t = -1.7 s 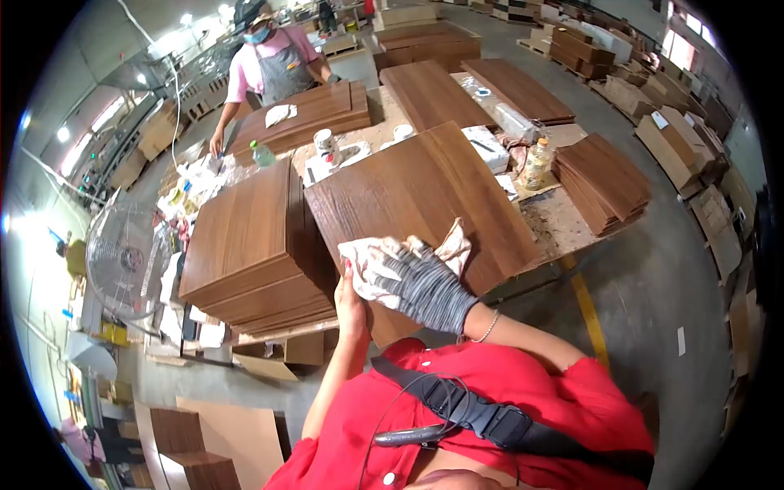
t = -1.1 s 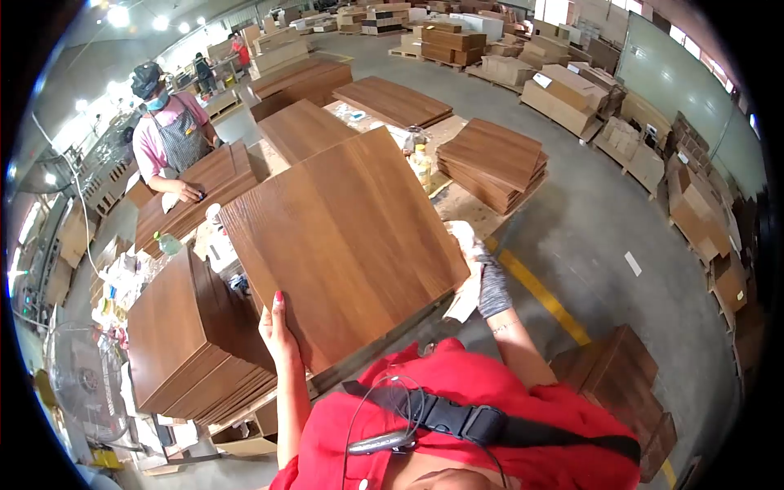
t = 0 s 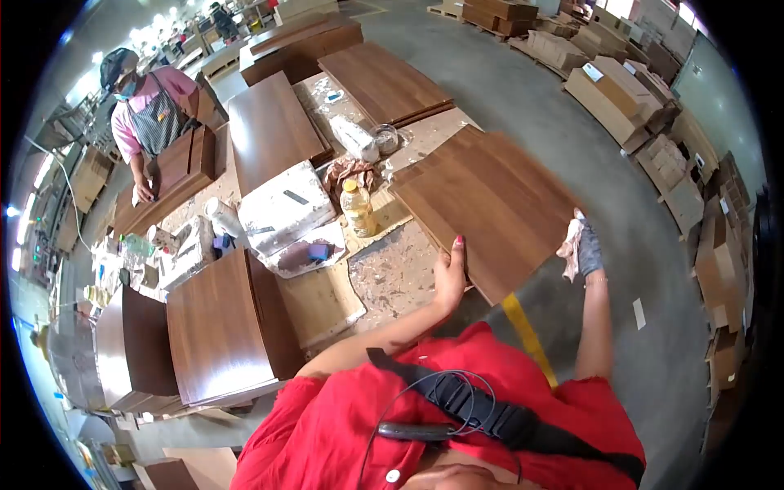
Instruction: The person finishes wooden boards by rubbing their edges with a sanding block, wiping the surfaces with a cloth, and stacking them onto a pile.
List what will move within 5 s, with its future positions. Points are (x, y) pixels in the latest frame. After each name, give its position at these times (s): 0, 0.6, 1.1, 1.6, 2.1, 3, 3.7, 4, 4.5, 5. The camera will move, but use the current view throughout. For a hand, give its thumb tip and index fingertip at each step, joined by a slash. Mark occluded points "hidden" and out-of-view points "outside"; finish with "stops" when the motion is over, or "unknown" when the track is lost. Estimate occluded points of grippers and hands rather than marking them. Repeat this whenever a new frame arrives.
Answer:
brown wooden board: (488, 208) (474, 194) stops
brown wooden board: (217, 328) (217, 328) (217, 328) (217, 328) (217, 328) (217, 328) (217, 328) (221, 330) (234, 327) (232, 324)
stained white cloth: (572, 245) (560, 195) (555, 214) (551, 161) (287, 291) (182, 423) (338, 162) (334, 195) stops
left hand: (454, 239)/(462, 261) (456, 229)/(420, 239) (444, 211)/(410, 206) (427, 223)/(413, 215) (260, 294)/(286, 273) (171, 418)/(172, 410) (254, 333)/(227, 307) (265, 344)/(231, 311) (278, 332)/(242, 305) (266, 329)/(243, 306)
right hand: (576, 210)/(580, 236) (553, 173)/(554, 173) (548, 191)/(555, 201) (557, 147)/(551, 147) (307, 297)/(284, 261) (185, 424)/(169, 417) (338, 165)/(337, 139) (344, 187)/(334, 174) (342, 191)/(344, 172) (341, 197)/(333, 178)

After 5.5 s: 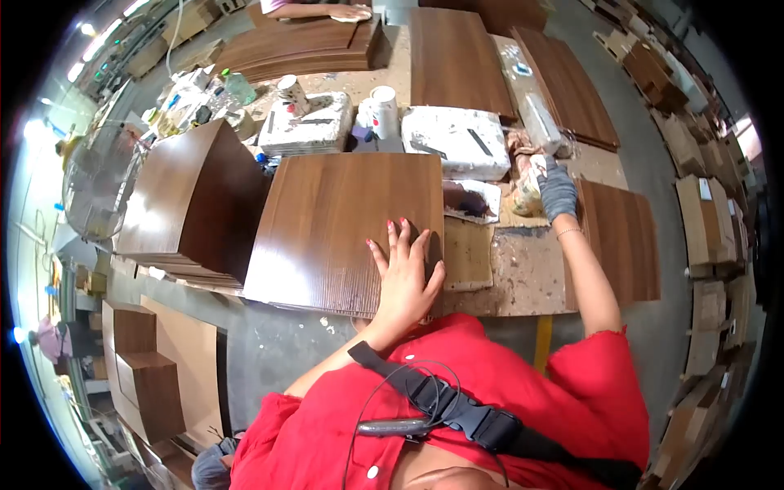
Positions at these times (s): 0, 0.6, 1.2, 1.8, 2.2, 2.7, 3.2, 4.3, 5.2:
stained white cloth: (535, 171) (569, 222) (662, 214) (559, 180) (551, 171) (393, 226) (397, 240) (347, 145) (272, 286)
plastic bottle with yellow cap: (528, 194) (604, 192) (605, 208) (545, 204) (539, 200) (531, 199) stops
left hand: (438, 265)/(424, 232) (437, 263)/(418, 229) (291, 244)/(271, 229) (293, 246)/(274, 234) (295, 252)/(276, 235) (268, 292)/(258, 265) (267, 295)/(254, 264) (268, 302)/(254, 265) (264, 302)/(241, 264)
right hand: (540, 175)/(547, 156) (582, 202)/(579, 194) (660, 209)/(655, 194) (558, 187)/(566, 167) (554, 178)/(559, 160) (384, 234)/(373, 224) (377, 242)/(381, 236) (333, 154)/(333, 150) (274, 306)/(265, 287)

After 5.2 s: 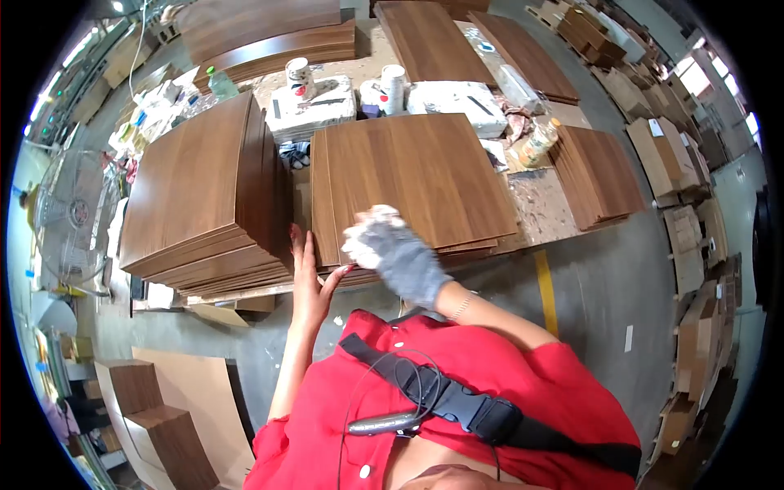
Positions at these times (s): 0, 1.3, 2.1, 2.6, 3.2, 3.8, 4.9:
stained white cloth: (369, 235) (501, 181) (483, 120) (486, 134) (327, 128) (335, 217) (484, 189)
left hand: (341, 269)/(309, 230) (383, 227)/(375, 196) unknown
right hand: (375, 256)/(360, 239) (493, 182)/(483, 174) (464, 110)/(457, 100) (473, 114)/(468, 107) (325, 129)/(320, 126) (339, 243)/(318, 225) (477, 198)/(471, 183)

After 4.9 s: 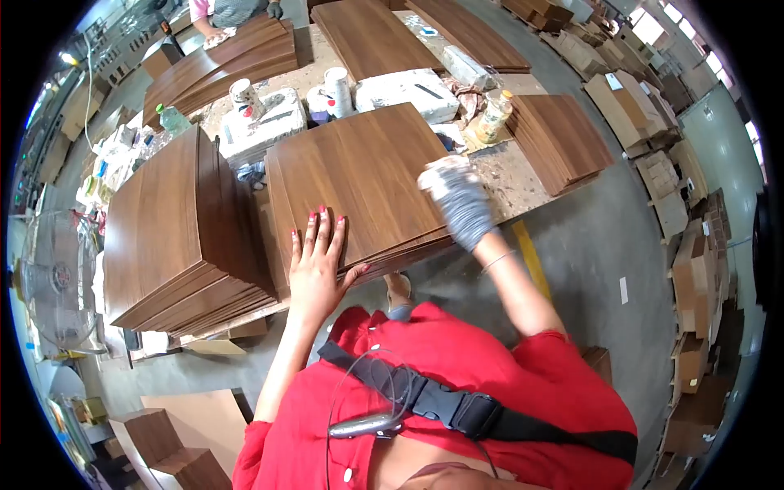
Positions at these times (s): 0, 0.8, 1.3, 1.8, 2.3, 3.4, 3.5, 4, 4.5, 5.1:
stained white cloth: (441, 175) (398, 115) (444, 132) stops
blue and purple sanding block: hidden hidden (449, 142) (442, 117) (416, 99) (430, 118) (432, 121) (457, 153) (492, 209) (352, 290)
left hand: (365, 270)/(338, 218) (377, 258)/(319, 198) (376, 256)/(323, 196) (380, 254)/(343, 199) (378, 254)/(344, 199) (377, 253)/(346, 199) (378, 256)/(345, 199) (377, 256)/(348, 199) (378, 257)/(350, 202) (336, 283)/(336, 238)
right hand: (435, 186)/(426, 172) (392, 114)/(388, 107) (445, 140)/(447, 131) (445, 111)/(440, 108) (419, 102)/(413, 91) (436, 124)/(429, 110) (440, 129)/(432, 115) (464, 162)/(456, 144) (502, 219)/(493, 198) (350, 302)/(347, 275)

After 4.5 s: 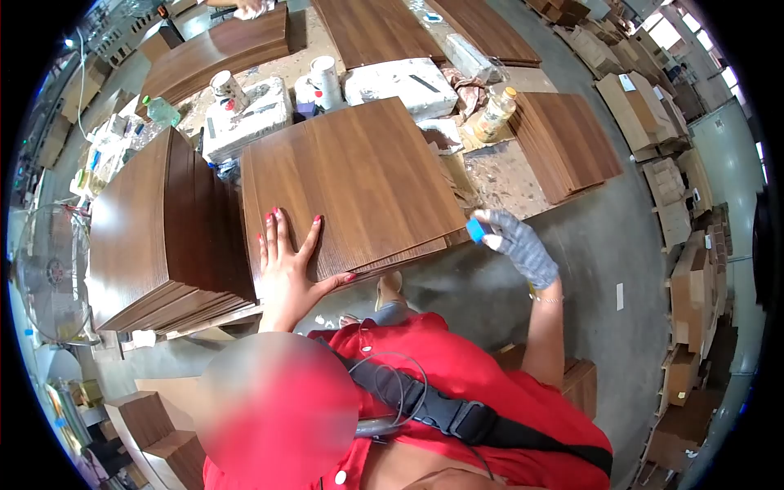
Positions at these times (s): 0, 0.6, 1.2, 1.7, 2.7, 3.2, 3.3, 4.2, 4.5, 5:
brown wooden board: (350, 184) (349, 196) (355, 202) (356, 200) (314, 210) (303, 209) (301, 207) stops
blue and purple sanding block: (478, 229) (315, 315) (341, 301) (415, 259) (407, 160) (275, 304) (263, 279) (248, 224) (236, 160) (246, 151)
left hand: (346, 278)/(317, 218) (304, 301)/(300, 259) (308, 307)/(309, 263) (302, 305)/(313, 261) (382, 284)/(376, 235) (392, 283)/(396, 254) (392, 282)/(396, 252) (385, 266)/(365, 221) (385, 266)/(367, 219) (373, 282)/(363, 233)
right hand: (487, 242)/(480, 216) (314, 325)/(309, 300) (336, 306)/(343, 285) (405, 266)/(424, 246) (413, 162)/(403, 148) (290, 308)/(275, 298) (278, 283)/(261, 270) (258, 225)/(249, 217) (235, 162)/(233, 154) (244, 152)/(248, 143)

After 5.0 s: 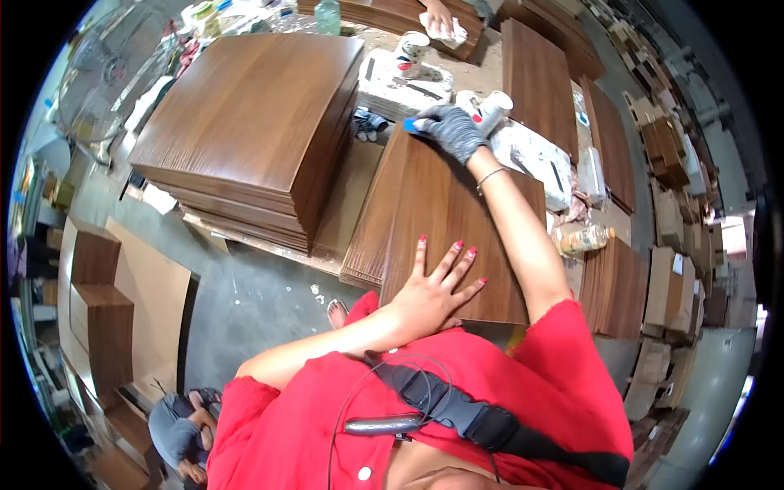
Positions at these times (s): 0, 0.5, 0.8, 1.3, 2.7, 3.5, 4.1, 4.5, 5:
brown wooden board: (466, 227) (476, 231) (485, 237) (505, 247) (501, 248) (516, 244) (477, 247) (480, 262) (484, 262)
blue and purple sanding block: (415, 126) (428, 132) (492, 162) (517, 172) (536, 184) (535, 220) (546, 233) stops
left hand: (461, 322)/(483, 280) (459, 328)/(483, 289) (463, 329)/(484, 289) (463, 331)/(487, 292) (455, 332)/(486, 296) (452, 333)/(483, 299) (355, 332)/(384, 321) (404, 290)/(415, 261) (396, 293)/(404, 259)
right hand: (415, 126)/(419, 120) (425, 129)/(429, 125) (488, 163)/(494, 157) (512, 173)/(517, 169) (531, 183)/(534, 180) (531, 220)/(536, 214) (535, 303)/(548, 294) (534, 321)/(543, 309) (532, 321)/(540, 308)

